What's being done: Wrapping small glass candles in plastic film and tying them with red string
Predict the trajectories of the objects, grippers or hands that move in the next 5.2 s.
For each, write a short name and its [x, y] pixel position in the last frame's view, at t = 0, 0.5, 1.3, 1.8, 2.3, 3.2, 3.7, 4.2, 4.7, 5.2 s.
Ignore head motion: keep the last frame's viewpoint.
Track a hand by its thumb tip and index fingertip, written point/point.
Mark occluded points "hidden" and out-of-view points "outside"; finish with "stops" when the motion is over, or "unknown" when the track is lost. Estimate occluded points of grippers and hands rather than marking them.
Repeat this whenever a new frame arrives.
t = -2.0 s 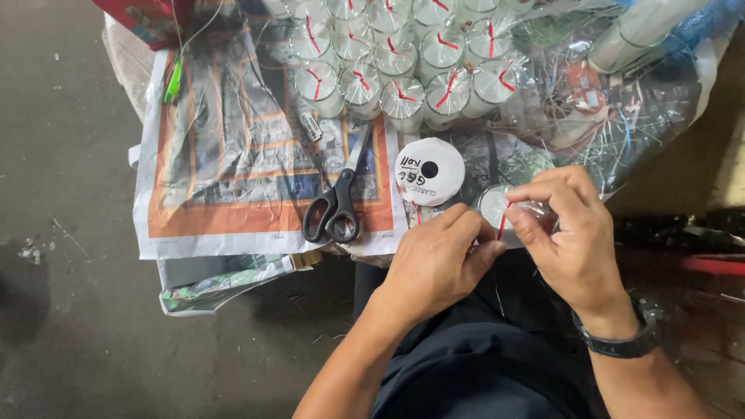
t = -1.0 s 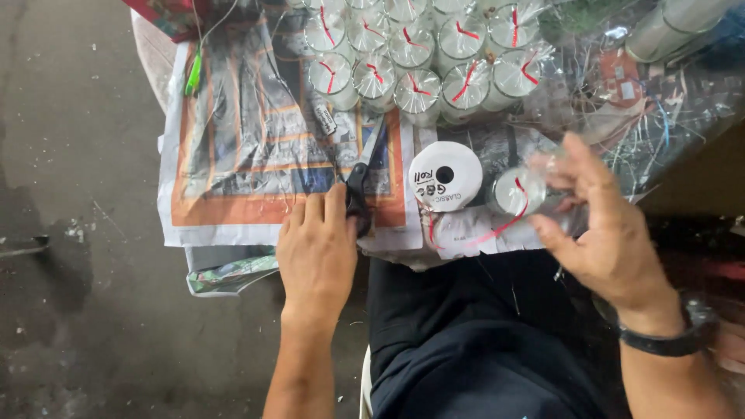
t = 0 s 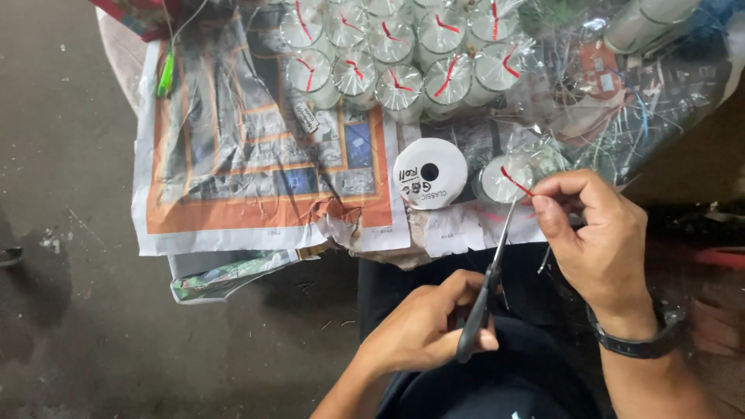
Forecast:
black-handled scissors: [489, 285] [507, 245] [430, 175] [458, 177] [326, 190] [322, 183] stops
small glass candle in plastic film: [505, 180] [503, 181] [508, 181] [518, 180] [527, 160] outside stops
small glass candle in plastic film: hidden hidden hidden hidden hidden hidden [579, 129] [511, 180] [513, 185] [515, 178]
thin red ribbon: [518, 186] [496, 213] [498, 219] stops
left hand: [498, 343]/[493, 296] [512, 303]/[513, 258] [399, 198]/[413, 151] [419, 197]/[425, 170] [347, 215]/[320, 173] [317, 227]/[302, 190] outside [195, 77]/[208, 88] outside outside
right hand: [538, 195]/[541, 194] [539, 201]/[543, 202] [529, 169]/[530, 141] [537, 165]/[547, 149] [517, 173]/[535, 113] outside [623, 79]/[637, 82] [551, 202]/[549, 183] [577, 224]/[560, 201] [540, 215]/[566, 145]

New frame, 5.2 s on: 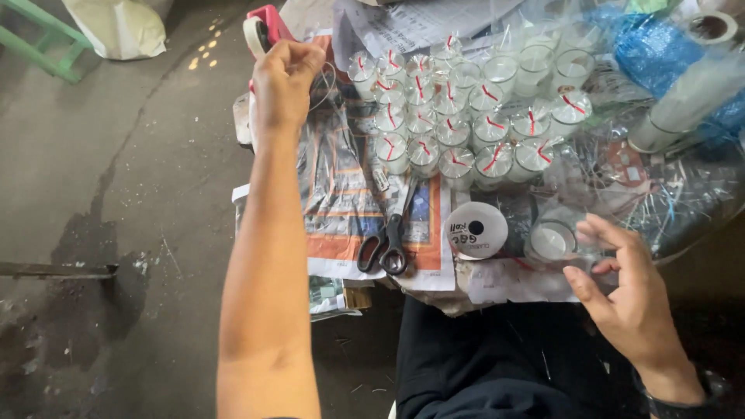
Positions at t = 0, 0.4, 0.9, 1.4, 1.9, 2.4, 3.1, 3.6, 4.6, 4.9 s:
small glass candle in plastic film: [549, 241] [549, 241] [547, 261] [550, 271] [548, 272] [545, 272] [545, 277] [538, 275] [524, 322] [489, 345]
thin pale tying string: [320, 70] [304, 88] hidden hidden hidden hidden hidden hidden [469, 306] [447, 303]
left hand: [325, 55]/[320, 67] [263, 42]/[263, 47] [489, 282]/[488, 263] [552, 294]/[540, 250] [538, 271]/[538, 254] [526, 270]/[533, 269] [528, 272]/[539, 265] [526, 268]/[532, 265] [440, 280]/[428, 289] [462, 309]/[453, 312]
right hand: [571, 273]/[591, 219] [544, 280]/[564, 219] [543, 286]/[557, 236] [562, 301]/[560, 242] [559, 275]/[547, 252] [557, 272]/[548, 248] [555, 269]/[552, 253] [548, 274]/[543, 253] [515, 385]/[495, 350] [497, 347]/[485, 324]

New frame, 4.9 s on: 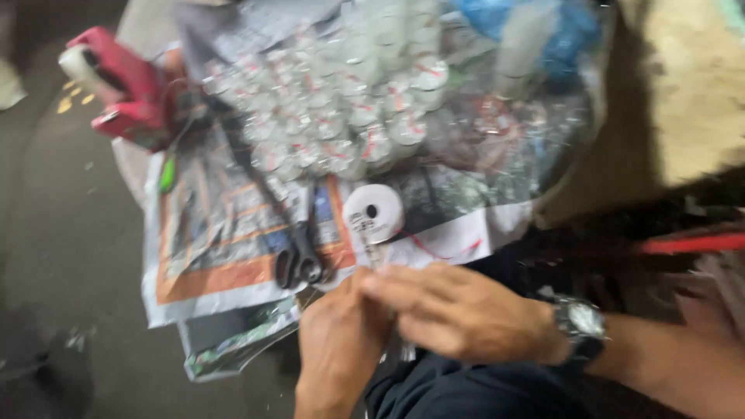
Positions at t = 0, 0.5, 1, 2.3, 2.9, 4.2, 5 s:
small glass candle in plastic film: [393, 332] [417, 330] hidden [407, 273] [458, 210] [444, 241] [419, 241]
thin pale tying string: [353, 300] [310, 310] [384, 284] hidden [472, 267] [442, 253] [423, 232]
left hand: [378, 297]/[369, 303] [408, 306]/[398, 313] [321, 276]/[322, 280] [449, 301]/[457, 305] [469, 286]/[466, 272] [435, 300]/[434, 318] [413, 285]/[426, 304]
right hand: [402, 330]/[387, 311] [427, 318]/[421, 307] [447, 307]/[429, 296] [458, 248]/[454, 265] [513, 210]/[504, 221] [450, 222]/[462, 223] [430, 243]/[419, 234]

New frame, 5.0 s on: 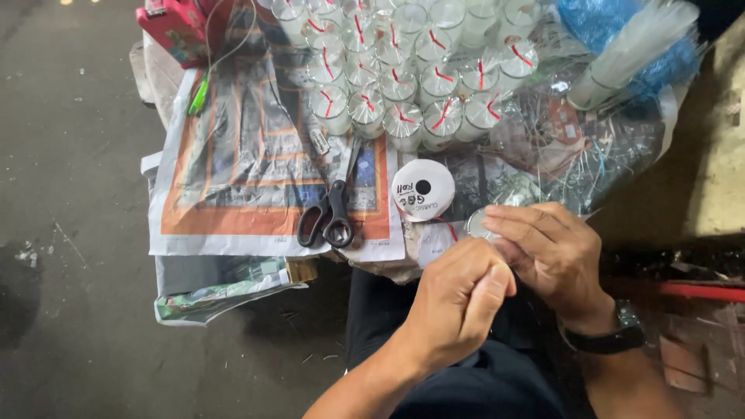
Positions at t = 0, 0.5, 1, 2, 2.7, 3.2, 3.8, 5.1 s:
small glass candle in plastic film: [484, 227] [499, 234] [493, 224] [501, 234] [501, 230] [495, 231] [489, 232] [497, 228]
thin pale tying string: [493, 218] [486, 201] [521, 281] [498, 210] [499, 208] [506, 219] [518, 263] [506, 271]
left hand: [500, 268]/[503, 292] [500, 231]/[494, 216] [515, 256]/[520, 251] [504, 219]/[497, 228] [505, 221]/[503, 224] [499, 212]/[497, 220] [486, 193]/[465, 206] [491, 203]/[480, 212]
right hand: [500, 231]/[486, 220] [498, 220]/[493, 221] [499, 209]/[495, 211] [511, 220]/[514, 221] [512, 216]/[512, 214] [507, 228]/[510, 226] [534, 290]/[530, 294] [503, 249]/[496, 246]

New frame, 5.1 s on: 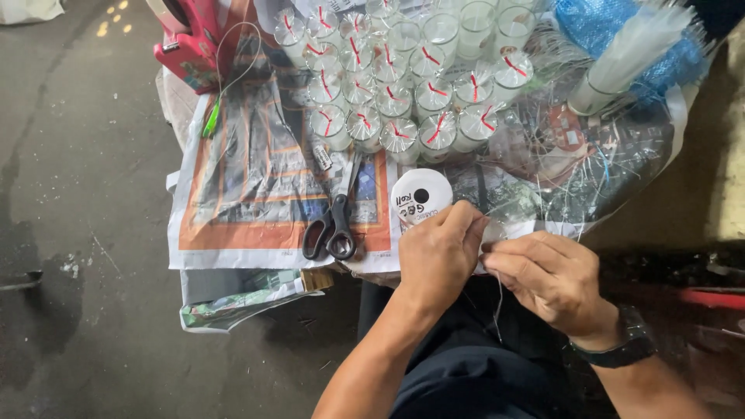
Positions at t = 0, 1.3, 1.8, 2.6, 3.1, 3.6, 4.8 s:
black-handled scissors: [338, 211] [338, 211] [338, 211] [338, 211] [336, 227] [472, 324] [402, 313]
small glass candle in plastic film: [489, 242] [500, 246] [494, 246] [500, 237] [495, 238] [488, 238] [493, 226]
thin pale tying string: [498, 285] [507, 239] [503, 240] hidden hidden hidden hidden
left hand: [483, 217]/[473, 226] [498, 240]/[499, 240] [493, 234]/[488, 242] [378, 227]/[368, 221] [331, 262]/[328, 229] [470, 387]/[478, 337] [400, 323]/[410, 288]
right hand: [492, 264]/[486, 261] [522, 232]/[522, 228] [503, 264]/[515, 245] [514, 262]/[529, 244] [478, 242]/[478, 244] [533, 234]/[527, 247] [524, 248]/[541, 196]

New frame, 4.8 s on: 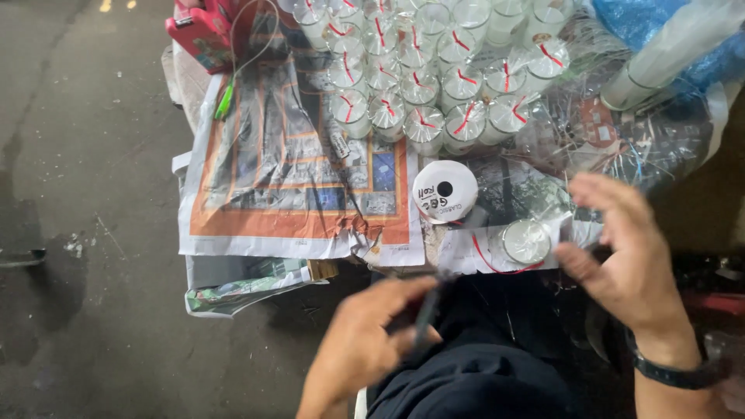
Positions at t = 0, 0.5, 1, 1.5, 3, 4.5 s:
black-handled scissors: [426, 314] [370, 209] [364, 218] stops
thin red ribbon: [491, 265] [491, 265] [466, 248] [515, 201] [518, 228] [516, 230]
left hand: [423, 325]/[434, 289] [414, 253]/[419, 245] [488, 264]/[485, 264] [506, 205]/[500, 204] [519, 236]/[517, 238] [504, 226]/[493, 228]
right hand: [559, 253]/[578, 198] [549, 257]/[572, 221] [527, 253]/[545, 191] [552, 207]/[549, 176] [528, 244]/[516, 225] [533, 229]/[535, 228]

